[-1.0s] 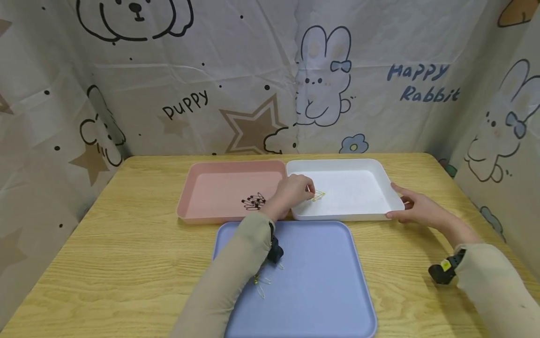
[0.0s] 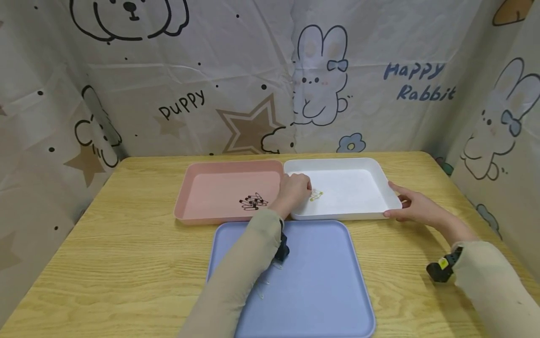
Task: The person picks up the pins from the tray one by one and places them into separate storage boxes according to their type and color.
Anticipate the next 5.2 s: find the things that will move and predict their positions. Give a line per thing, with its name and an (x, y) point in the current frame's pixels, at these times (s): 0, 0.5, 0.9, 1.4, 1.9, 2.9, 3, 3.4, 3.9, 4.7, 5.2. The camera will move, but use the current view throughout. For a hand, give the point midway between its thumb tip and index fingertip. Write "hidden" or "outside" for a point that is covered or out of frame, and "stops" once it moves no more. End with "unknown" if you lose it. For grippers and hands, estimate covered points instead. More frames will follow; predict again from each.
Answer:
gold safety pin: hidden hidden hidden hidden (261, 264) (261, 264) (261, 264) (261, 264) (261, 264) (270, 259) (281, 249)
left hand: (308, 191) (308, 190) (308, 188) (302, 191) (293, 197) (283, 226) (283, 230) (278, 247) (272, 258) (273, 255) (281, 247)

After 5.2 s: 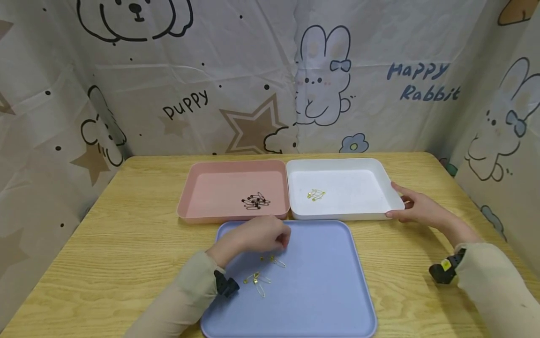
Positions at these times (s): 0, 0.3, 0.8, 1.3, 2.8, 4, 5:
gold safety pin: (283, 249) (287, 243) (291, 235) (294, 221) (311, 198) stops
left hand: (282, 246) (286, 241) (292, 227) (296, 212) (306, 194) (312, 188) (311, 187)

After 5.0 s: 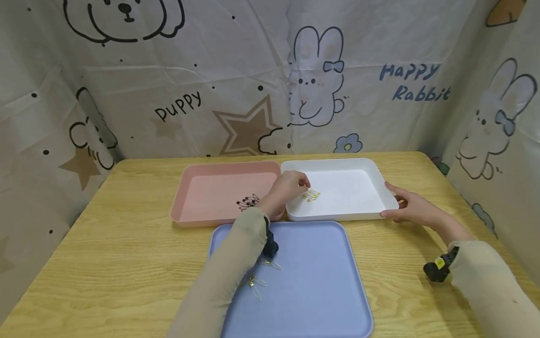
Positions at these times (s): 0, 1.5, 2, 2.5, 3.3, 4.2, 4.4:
gold safety pin: (273, 264) (273, 264) (273, 264) (273, 264) (275, 265) (281, 257) (286, 251)
left hand: (306, 188) (286, 218) (280, 236) (279, 259) (276, 263) (285, 252) (290, 245)

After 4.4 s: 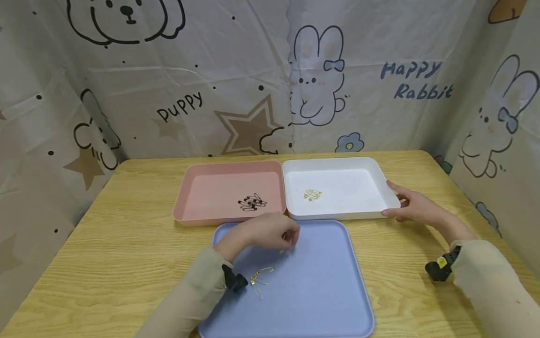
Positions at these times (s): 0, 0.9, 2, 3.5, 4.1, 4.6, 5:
gold safety pin: (287, 250) (305, 215) (310, 195) (308, 195) hidden hidden hidden
left hand: (291, 244) (307, 211) (311, 189) (307, 190) (310, 192) (305, 198) (296, 204)

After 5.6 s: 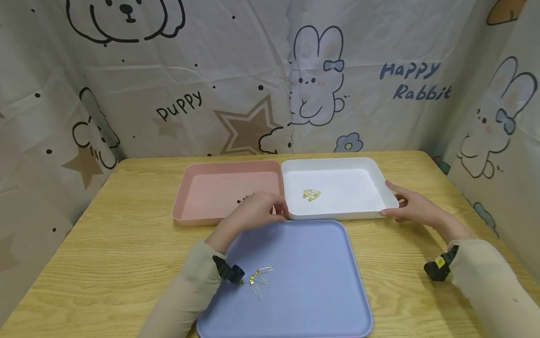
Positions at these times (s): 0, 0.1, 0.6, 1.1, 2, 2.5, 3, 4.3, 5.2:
gold safety pin: (264, 269) (264, 269) (264, 269) (265, 269) (269, 266) (277, 247) (289, 231) (310, 202) (310, 199)
left hand: (285, 217) (283, 221) (273, 242) (262, 262) (263, 261) (275, 245) (288, 230) (309, 201) (306, 199)

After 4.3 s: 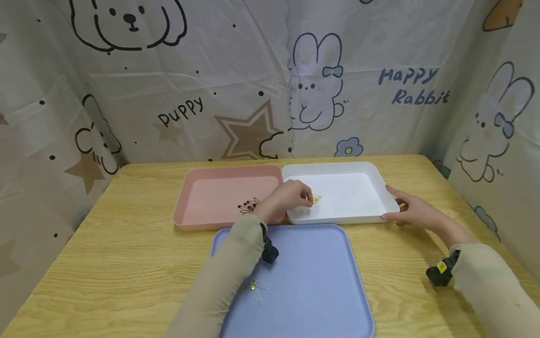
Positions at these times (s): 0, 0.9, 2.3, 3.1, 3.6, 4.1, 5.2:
gold safety pin: (260, 285) (260, 285) (260, 285) (260, 285) (260, 285) (260, 285) (274, 260)
left hand: (310, 205) (307, 203) (303, 211) (275, 233) (258, 260) (257, 276) (273, 254)

